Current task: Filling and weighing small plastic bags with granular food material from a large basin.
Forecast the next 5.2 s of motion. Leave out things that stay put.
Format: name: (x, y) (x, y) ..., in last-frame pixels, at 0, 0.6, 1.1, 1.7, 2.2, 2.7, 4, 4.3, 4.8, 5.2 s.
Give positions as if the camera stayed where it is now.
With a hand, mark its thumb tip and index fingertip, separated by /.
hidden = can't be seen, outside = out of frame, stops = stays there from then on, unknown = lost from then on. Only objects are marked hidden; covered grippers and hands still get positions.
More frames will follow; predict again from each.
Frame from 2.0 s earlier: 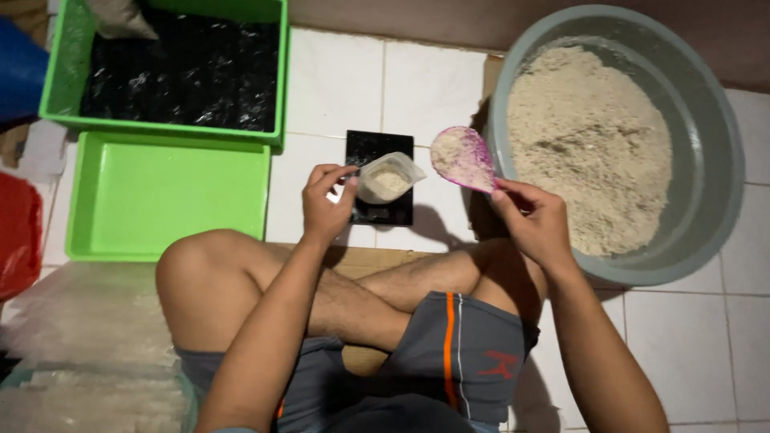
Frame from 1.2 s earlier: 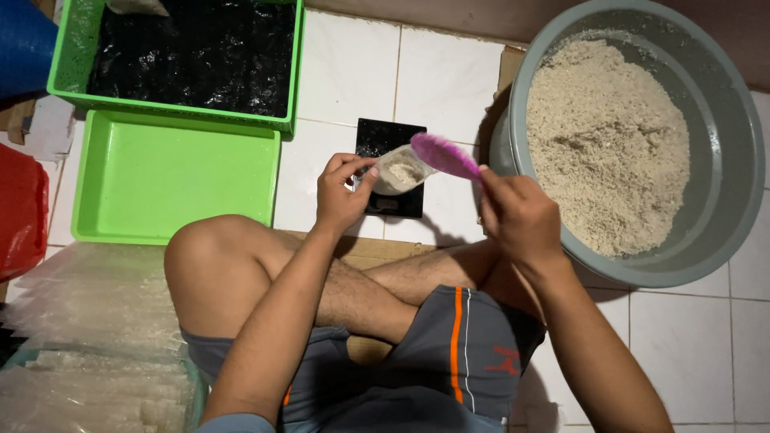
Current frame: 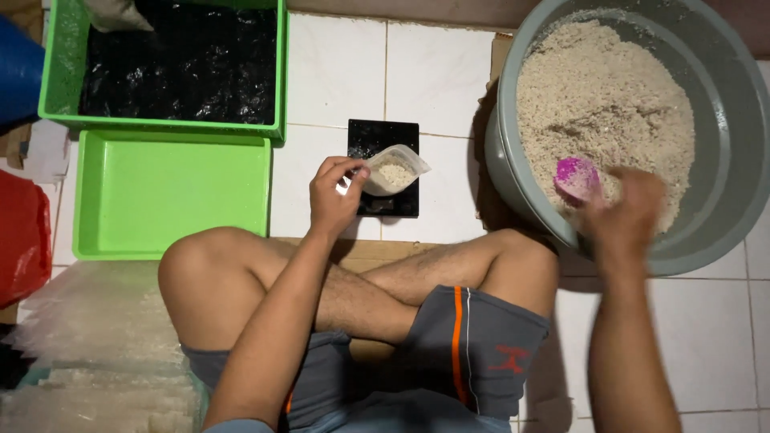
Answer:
small clear zip bag of grains: (393, 171) (400, 166) (639, 118) (601, 160) (583, 163) (591, 160) (591, 171) stops
left hand: (367, 173)/(366, 167) (373, 160)/(374, 155) (616, 91)/(625, 84) (585, 135)/(581, 129) (544, 142)/(556, 133) (595, 181)/(593, 113) (601, 169)/(605, 115) (601, 167)/(609, 114) (599, 158)/(591, 97) (586, 146)/(589, 110)
right hand: (598, 191)/(610, 174) (434, 164)/(435, 162) (712, 113)/(723, 111) (653, 166)/(648, 168) (629, 172)/(637, 173) (626, 168)/(631, 165) (609, 175)/(638, 159) (610, 175)/(653, 157) (624, 173)/(660, 163) (623, 173)/(658, 163)

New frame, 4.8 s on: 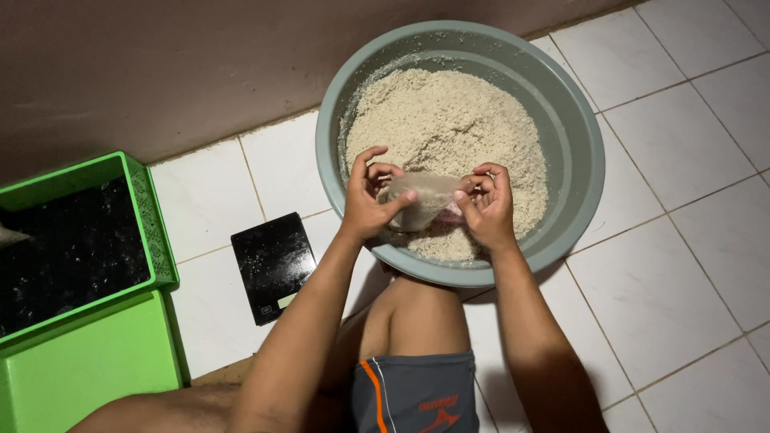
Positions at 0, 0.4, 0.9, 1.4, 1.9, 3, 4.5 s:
left hand: (417, 194)/(384, 147) (404, 187)/(386, 158) (397, 187)/(381, 164) (395, 187)/(385, 162) (407, 189)/(396, 158) (408, 189)/(389, 169) (404, 196)/(386, 168)

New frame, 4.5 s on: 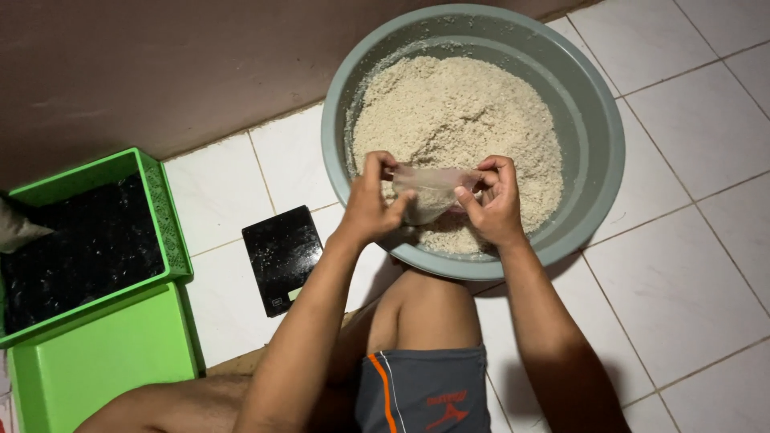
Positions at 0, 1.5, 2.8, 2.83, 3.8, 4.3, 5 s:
left hand: (413, 191)/(394, 163) (436, 193)/(414, 158) (426, 186)/(400, 156) (426, 186)/(400, 157) (427, 191)/(402, 160) (428, 193)/(406, 161) (432, 195)/(408, 164)

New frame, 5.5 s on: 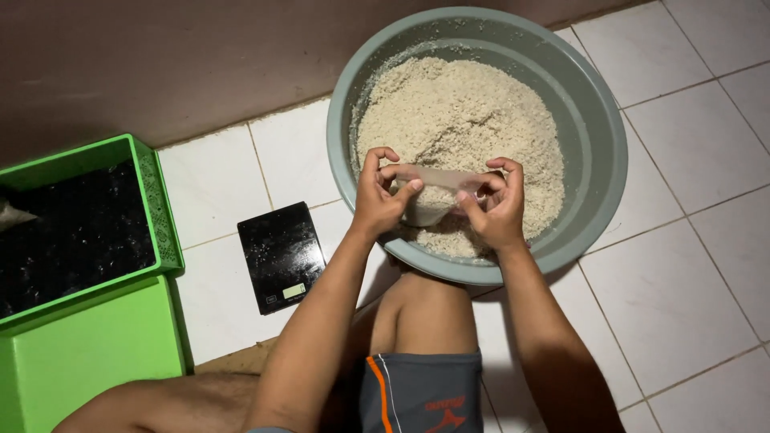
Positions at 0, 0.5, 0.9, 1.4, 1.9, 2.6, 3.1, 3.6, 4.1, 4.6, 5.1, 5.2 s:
small clear zip bag of grains: (431, 195) (433, 194) (434, 194) (448, 195) (487, 157) (521, 177) (515, 185) (506, 167) (515, 151) (494, 162) (440, 159) (443, 162)
left hand: (423, 184)/(397, 159) (413, 177)/(385, 159) (412, 175)/(388, 160) (436, 179)/(406, 159) (404, 166)/(445, 176) (469, 173)/(457, 170) (465, 175)/(460, 169) (456, 180)/(467, 159) (465, 163)/(481, 149) (527, 210)/(483, 104) (443, 129)/(427, 110) (448, 136)/(434, 119)
right hand: (456, 195)/(490, 165) (463, 189)/(495, 169) (473, 185)/(509, 173) (460, 194)/(462, 167) (538, 120)/(536, 119) (572, 139)/(567, 138) (574, 139)/(566, 142) (556, 126)/(547, 129) (578, 104)/(568, 105) (518, 115)/(516, 113) (498, 192)/(481, 181) (552, 170)/(507, 151)

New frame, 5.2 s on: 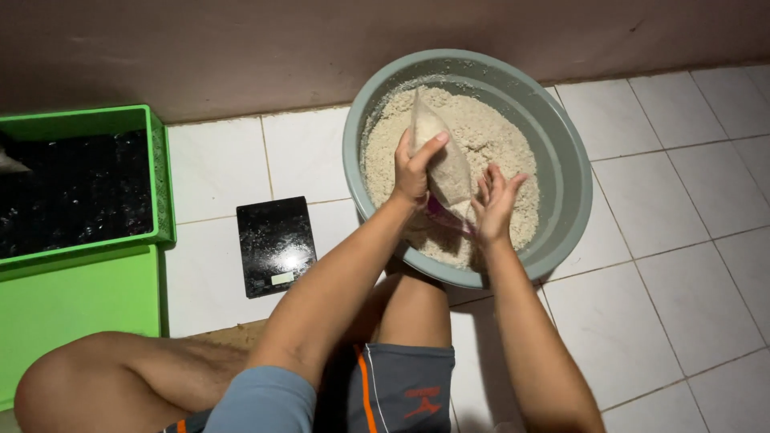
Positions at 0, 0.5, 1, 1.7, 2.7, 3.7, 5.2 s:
small clear zip bag of grains: (442, 156) (433, 153) (419, 153) (424, 176) (436, 193) (446, 226) (457, 209)
left hand: (451, 132)/(438, 120) (450, 138)/(421, 107) (409, 130)/(399, 125) (398, 140)/(412, 143) (435, 153)/(442, 162) (447, 156)/(477, 188) (488, 147)/(445, 156)
right hand: (530, 175)/(493, 161) (465, 185)/(467, 186) (454, 197)/(454, 183) (453, 208)/(473, 177) (466, 221)/(478, 167) (498, 132)/(497, 127) (433, 256)/(483, 188)

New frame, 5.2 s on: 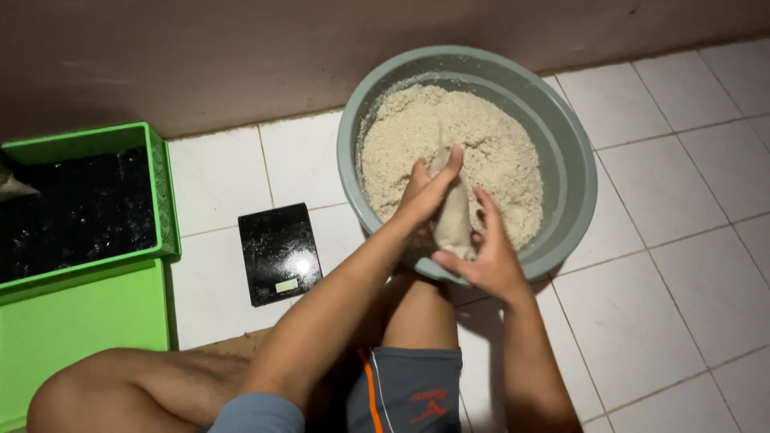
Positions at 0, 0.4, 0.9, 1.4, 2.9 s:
small clear zip bag of grains: (451, 208) (462, 207) (468, 216) (473, 209) (482, 191)
left hand: (475, 143)/(438, 154) (475, 162)/(450, 112) (481, 134)/(481, 126) (441, 149)/(445, 122) (433, 160)/(433, 178)
right hand: (430, 257)/(477, 185) (475, 260)/(468, 206) (495, 257)/(468, 219) (499, 246)/(473, 215) (507, 233)/(482, 195)

